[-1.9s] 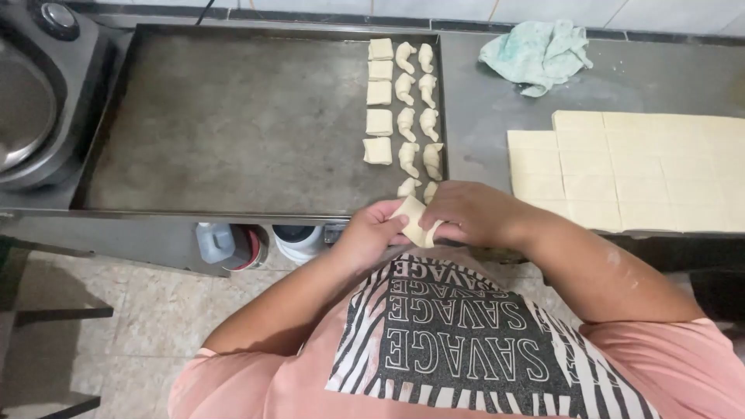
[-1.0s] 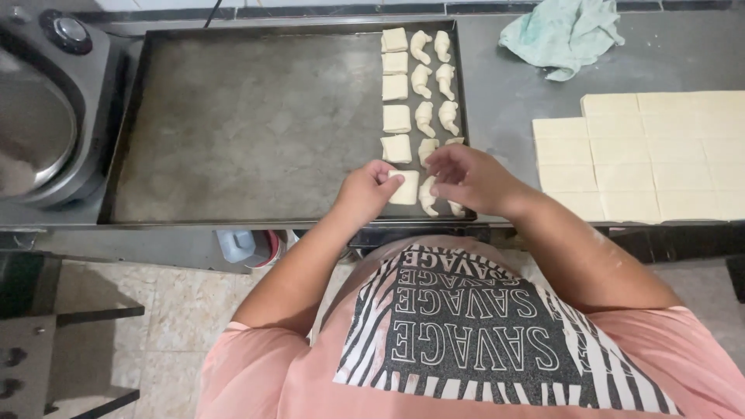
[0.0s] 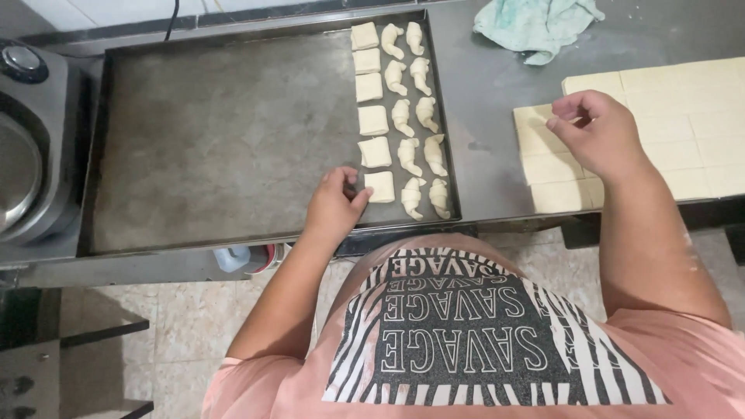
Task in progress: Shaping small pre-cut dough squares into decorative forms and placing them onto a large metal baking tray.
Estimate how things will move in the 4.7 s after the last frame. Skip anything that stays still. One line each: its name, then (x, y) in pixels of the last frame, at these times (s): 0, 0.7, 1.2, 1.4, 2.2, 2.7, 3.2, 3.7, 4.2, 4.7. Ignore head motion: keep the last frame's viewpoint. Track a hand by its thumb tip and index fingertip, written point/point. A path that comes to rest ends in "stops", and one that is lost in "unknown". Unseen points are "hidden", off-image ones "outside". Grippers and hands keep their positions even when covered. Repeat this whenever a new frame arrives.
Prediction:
folded dough square: (380, 187) (380, 198) (379, 208) stops
folded dough square: (375, 152) (375, 152) (375, 152) (375, 152) (382, 157) (381, 172) stops
folded dough square: (372, 120) (372, 120) (372, 120) (372, 120) (372, 120) (372, 120) (376, 119) (380, 137) stops
left hand: (368, 191)/(355, 179) (376, 194)/(361, 188) (376, 210)/(367, 192) (376, 208)/(367, 191) (383, 156)/(365, 153) (380, 174)/(364, 166) (376, 111)/(357, 116) (382, 138)/(361, 128) (377, 137)/(359, 128) (371, 135)/(344, 123)
right hand: (552, 120)/(556, 111) (529, 178)/(531, 163) (487, 215)/(486, 197) (473, 224)/(472, 207) (461, 217)/(464, 208) (464, 216)/(466, 207) (466, 216)/(468, 209) (465, 217)/(467, 208) (467, 217)/(468, 208) (523, 163)/(523, 154)

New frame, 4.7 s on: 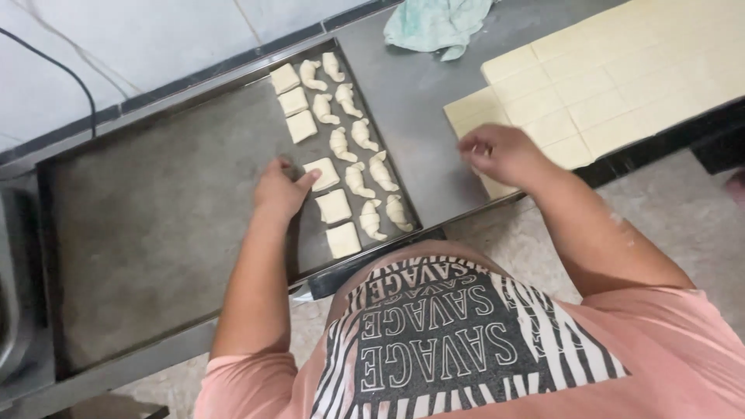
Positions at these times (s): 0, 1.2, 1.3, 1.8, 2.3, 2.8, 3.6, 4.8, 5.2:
folded dough square: (473, 109) (398, 160) (384, 208) (381, 229) (355, 202) (317, 146) stops
left hand: (316, 173)/(289, 168) (354, 218)/(387, 208) (363, 206)/(388, 200) (377, 247)/(375, 216) (365, 218)/(360, 204) (312, 143)/(298, 143) (314, 151)/(292, 151) (349, 210)/(345, 190) (361, 241)/(358, 227)
right hand: (465, 159)/(463, 150) (410, 167)/(398, 153) (404, 215)/(386, 218) (382, 231)/(378, 224) (399, 224)/(396, 207) (447, 212)/(446, 204) (446, 217)/(446, 209) (448, 215)/(446, 207) (445, 211)/(444, 204)

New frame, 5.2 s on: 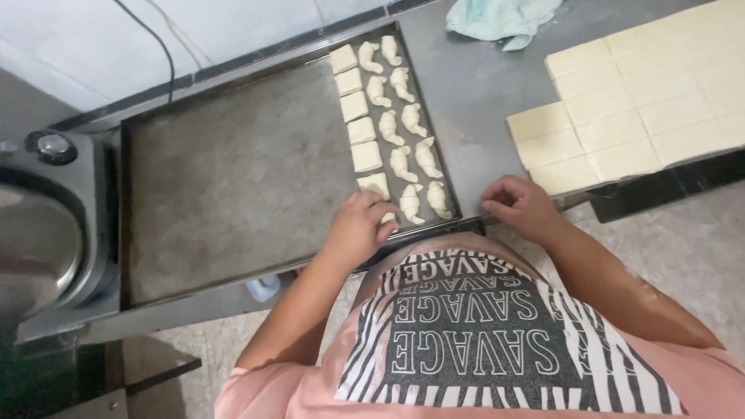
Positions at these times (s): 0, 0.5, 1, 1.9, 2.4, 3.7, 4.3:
thin dough piece: (539, 122) (539, 122) (539, 122) (353, 227) (338, 221) (313, 70) (311, 70)
left hand: (396, 225)/(396, 211) (395, 224)/(390, 214) (387, 223)/(383, 220) (347, 235)/(343, 206) (319, 226)/(320, 211) (296, 70)/(296, 67) (302, 69)/(300, 66)
right hand: (486, 206)/(485, 199) (559, 116)/(553, 101) (554, 129)/(557, 115) (356, 229)/(357, 198) (341, 220)/(343, 209) (314, 59)/(319, 59) (311, 58)/(318, 59)

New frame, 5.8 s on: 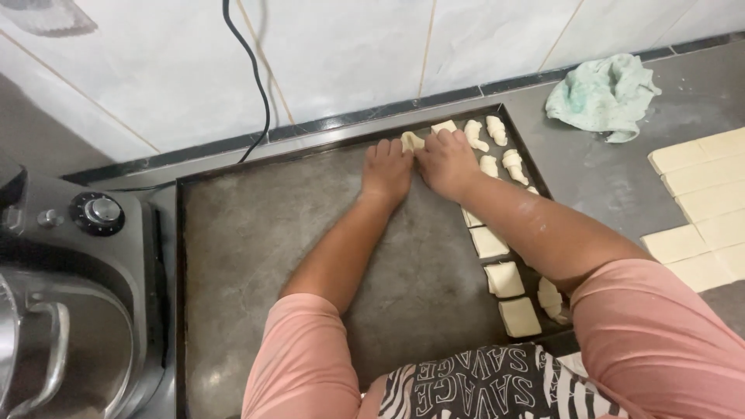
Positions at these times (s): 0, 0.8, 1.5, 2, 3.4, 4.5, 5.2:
thin dough piece: (674, 243) (674, 243) (674, 243) (674, 243) (462, 256) (411, 165) (411, 169)
left hand: (408, 165)/(404, 163) (410, 169)/(406, 158) (403, 172)/(401, 155) (398, 179)/(393, 177) (441, 263)/(432, 253) (393, 167)/(391, 164) (405, 174)/(402, 174)
right hand: (421, 160)/(424, 156) (424, 163)/(417, 151) (512, 188)/(498, 172) (688, 230)/(673, 217) (503, 269)/(492, 257) (425, 161)/(426, 157) (420, 167)/(421, 164)

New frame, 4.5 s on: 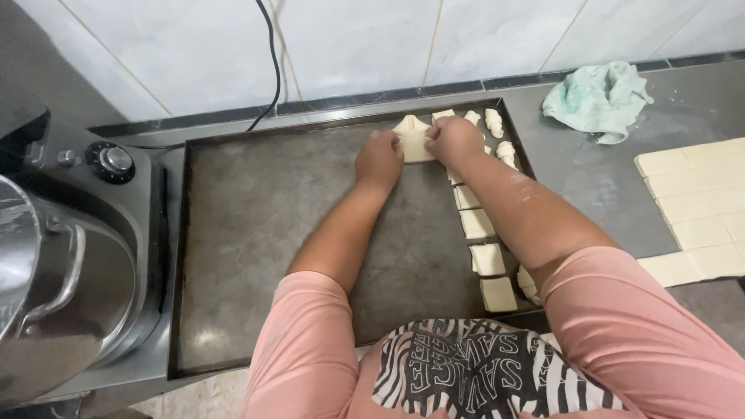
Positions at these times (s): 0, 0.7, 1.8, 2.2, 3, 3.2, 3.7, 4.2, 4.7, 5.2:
thin dough piece: (670, 269) (670, 269) (670, 269) (670, 269) (670, 269) (670, 269) (670, 269) (670, 269) (650, 263) (694, 266)
left hand: (398, 146)/(396, 143) (409, 154)/(406, 154) (410, 165)/(410, 161) (413, 165)/(410, 164) (413, 173)/(409, 166) (411, 175)/(406, 172) (412, 175)/(407, 170) (399, 173)/(395, 156) (399, 173)/(391, 162) (391, 181)/(394, 166)
right hand: (429, 143)/(431, 139) (424, 148)/(425, 146) (425, 156)/(428, 159) (427, 163)/(430, 163) (425, 175)/(429, 170) (428, 173)/(429, 172) (431, 183)/(428, 171) (678, 251)/(667, 240) (660, 253)/(654, 245) (699, 263)/(683, 252)

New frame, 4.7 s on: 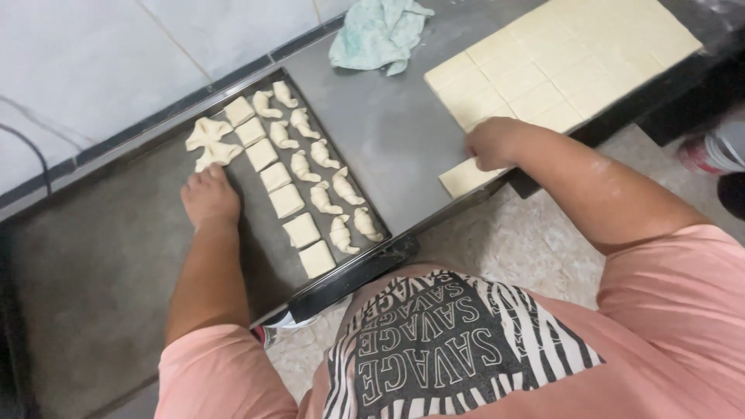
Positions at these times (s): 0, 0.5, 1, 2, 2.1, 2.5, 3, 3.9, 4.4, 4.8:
thin dough piece: (467, 177) (449, 177) (324, 236) (233, 194) (234, 179) (231, 175) (229, 179) (239, 173) (233, 176) (228, 180)
left hand: (218, 178)/(212, 170) (215, 188)/(218, 172) (263, 184)/(261, 179) (220, 187)/(221, 184) (221, 177)/(214, 173) (220, 176)/(215, 170) (226, 186)/(225, 187) (244, 198)/(244, 190) (240, 203)/(239, 202) (240, 205)/(239, 202)
right hand: (479, 163)/(474, 157) (464, 171)/(454, 164) (343, 209)/(333, 214) (239, 194)/(253, 181) (240, 180)/(256, 165) (235, 165)/(240, 158) (233, 174)/(236, 172) (248, 195)/(258, 195) (244, 202)/(257, 204) (279, 203)/(268, 191)

